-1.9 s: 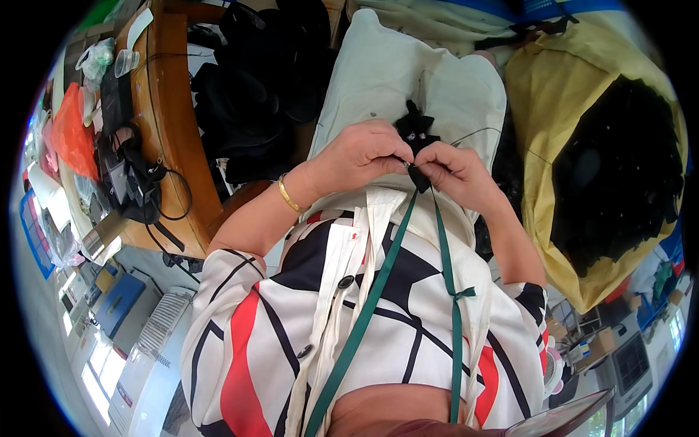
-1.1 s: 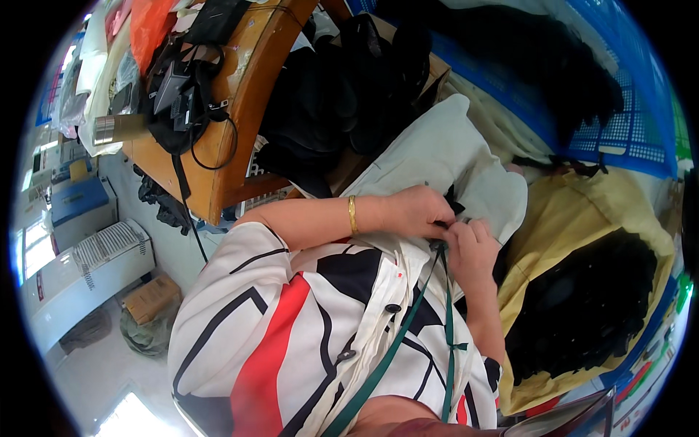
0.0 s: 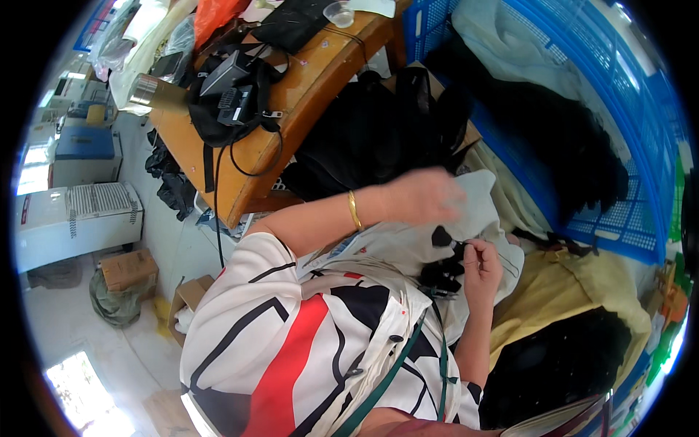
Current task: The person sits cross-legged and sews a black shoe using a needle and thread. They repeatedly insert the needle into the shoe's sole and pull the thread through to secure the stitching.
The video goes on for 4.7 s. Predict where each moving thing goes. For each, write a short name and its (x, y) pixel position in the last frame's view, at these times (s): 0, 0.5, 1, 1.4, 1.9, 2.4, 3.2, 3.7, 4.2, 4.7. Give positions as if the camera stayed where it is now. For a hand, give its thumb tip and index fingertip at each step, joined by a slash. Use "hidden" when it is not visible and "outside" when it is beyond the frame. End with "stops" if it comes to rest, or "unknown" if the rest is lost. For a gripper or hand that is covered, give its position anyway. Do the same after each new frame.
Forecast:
black cloth shoe: hidden (373, 80) (373, 80) (373, 80) (373, 80) (372, 80) (370, 78) (380, 71) (405, 67) (464, 85)
black bow with rhinestone: (449, 241) (440, 200) (395, 99) (407, 106) (440, 85) (434, 92) (424, 91) (436, 105) (443, 118) hidden
needle with black thread: (464, 244) (454, 217) (405, 125) (412, 136) (429, 130) (424, 126) (415, 129) (425, 130) (427, 135) (448, 150)
left hand: (454, 213)/(457, 200) (386, 103)/(379, 93) (385, 128)/(381, 108) (397, 74)/(390, 79) (377, 84)/(367, 86) (375, 93)/(374, 101) (377, 66)/(370, 70) (383, 61)/(377, 65) (404, 52)/(403, 59) (469, 80)/(473, 84)
right hand: (466, 249)/(468, 244) (458, 221)/(457, 219) (411, 127)/(411, 126) (415, 137)/(415, 137) (427, 134)/(422, 134) (420, 132)/(415, 131) (408, 135)/(406, 134) (421, 135)/(417, 136) (428, 136)/(424, 136) (455, 150)/(450, 149)

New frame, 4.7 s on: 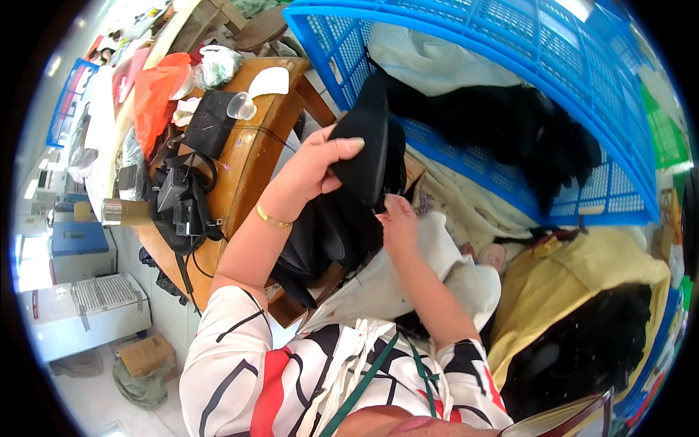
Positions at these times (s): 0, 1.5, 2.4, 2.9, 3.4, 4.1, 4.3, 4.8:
black cloth shoe: (364, 142) (408, 277) (407, 273) (408, 275) (406, 271) (402, 284) (408, 282) (430, 297)
black bow with rhinestone: hidden (423, 340) (423, 340) (423, 340) (423, 340) (423, 340) (428, 349) (439, 367)
needle with black thread: (383, 200) (538, 376) (421, 289) (420, 289) (421, 286) (444, 283) (447, 292) (553, 393)
left hand: (357, 142)/(368, 140) (415, 277)/(415, 274) (416, 283)/(420, 274) (418, 287)/(423, 277) (415, 281)/(419, 277) (419, 307)/(419, 303) (426, 304)/(422, 303) (424, 331)/(427, 319)
right hand: (390, 198)/(386, 198) (543, 385)/(540, 384) (425, 299)/(423, 294) (423, 296)/(421, 292) (424, 293)/(424, 290) (440, 284)/(442, 284) (447, 297)/(444, 298) (562, 397)/(557, 399)

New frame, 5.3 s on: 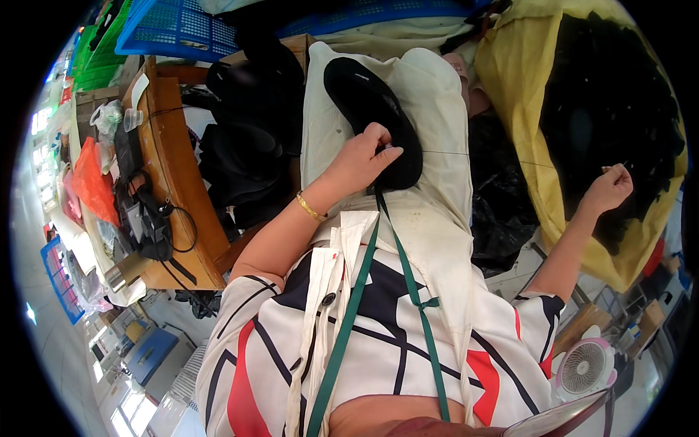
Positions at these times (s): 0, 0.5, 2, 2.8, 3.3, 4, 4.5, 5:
black cloth shoe: (377, 118) (375, 115) (372, 113) (372, 115) (377, 103) (374, 112) stops
black bow with rhinestone: (387, 147) (394, 156) (372, 157) (358, 145) (357, 138) (350, 153) (370, 170) (369, 161)
needle with black thread: (606, 167) (403, 150) (400, 157) (392, 147) (374, 126) (384, 117) (638, 185) (447, 131)
left hand: (397, 151)/(384, 142) (380, 141)/(386, 144) (391, 154)/(393, 149) (396, 161)/(397, 158) (374, 145)/(376, 142) (375, 161)/(376, 156) (376, 169)/(379, 162) (368, 170)/(370, 162)
right hand: (615, 160)/(614, 163) (417, 162)/(413, 155) (406, 163)/(404, 165) (419, 147)/(405, 131) (391, 141)/(392, 134) (391, 125)/(391, 130) (650, 193)/(645, 205) (452, 135)/(446, 131)

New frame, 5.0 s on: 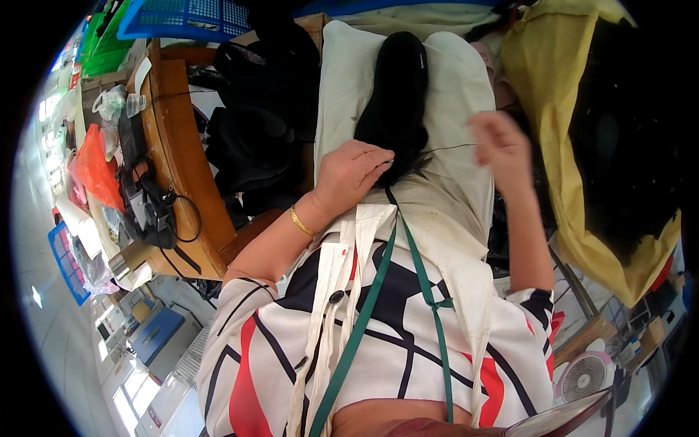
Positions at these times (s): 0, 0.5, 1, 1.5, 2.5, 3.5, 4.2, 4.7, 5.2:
needle with black thread: (475, 127) (397, 153) (395, 152) (382, 143) (582, 80) (396, 157) (395, 158) (394, 157) (392, 150)
right hand: (480, 132)/(474, 127) (414, 161)/(407, 153) (410, 158)/(405, 151) (396, 142)/(395, 138) (591, 82)/(589, 71) (409, 166)/(405, 158) (410, 168)/(403, 158) (403, 164)/(402, 157) (396, 152)/(401, 149)

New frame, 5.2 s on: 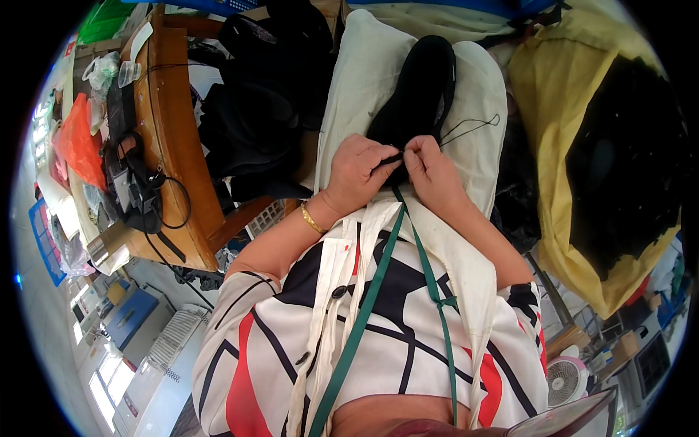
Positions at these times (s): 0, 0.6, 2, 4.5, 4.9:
black cloth shoe: (415, 104) (417, 96) (419, 116) (375, 88) (373, 109)
black bow with rhinestone: (399, 156) (392, 152) (409, 161) (338, 97) (362, 59)
needle with black thread: (403, 151) (392, 131) (635, 98) hidden (647, 132)
left hand: (394, 164)/(394, 152) (394, 168)/(398, 158) (401, 164)/(404, 157) (303, 71)/(312, 50) (349, 33)/(342, 25)
right hand: (408, 153)/(412, 150) (389, 142)/(391, 140) (664, 105)/(660, 118) unknown

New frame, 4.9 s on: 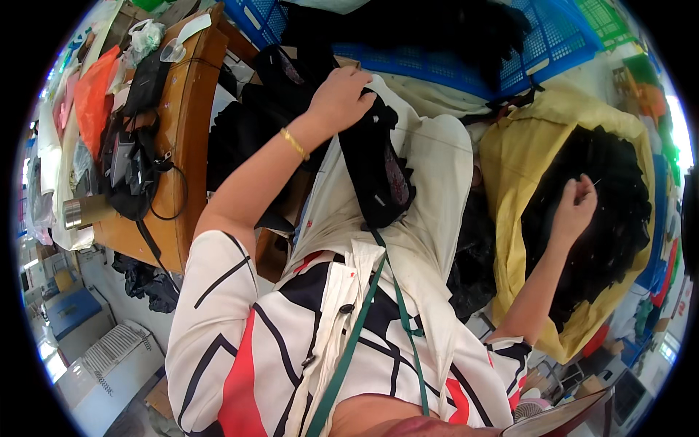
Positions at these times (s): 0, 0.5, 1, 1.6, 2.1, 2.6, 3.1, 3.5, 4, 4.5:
black cloth shoe: (374, 158) (359, 157) (359, 154) (362, 160) (368, 156) (372, 158) (374, 160) stops
black bow with rhinestone: (375, 116) (348, 129) (361, 134) (367, 141) (366, 129) (369, 131) (370, 131) (372, 126) (364, 122) (365, 131)
needle with black thread: (594, 184) (395, 118) (375, 114) (376, 123) (407, 148) (396, 138) (427, 145) (467, 208) (387, 133) (374, 139)
left hand: (372, 92)/(368, 84) (344, 136)/(338, 129) (355, 144)/(351, 132) (361, 149)/(358, 139) (368, 126)/(362, 135) (371, 126)/(362, 132) (366, 127)/(364, 131) (375, 132)/(369, 120) (372, 124)/(363, 123) (367, 126)/(363, 130)
right hand: (574, 180)/(583, 177) (393, 125)/(395, 111) (369, 140)/(370, 129) (370, 142)/(378, 137) (402, 149)/(417, 151) (432, 124)/(425, 144) (454, 148)/(444, 155) (467, 216)/(464, 215) (388, 148)/(387, 148) (380, 153)/(379, 150)

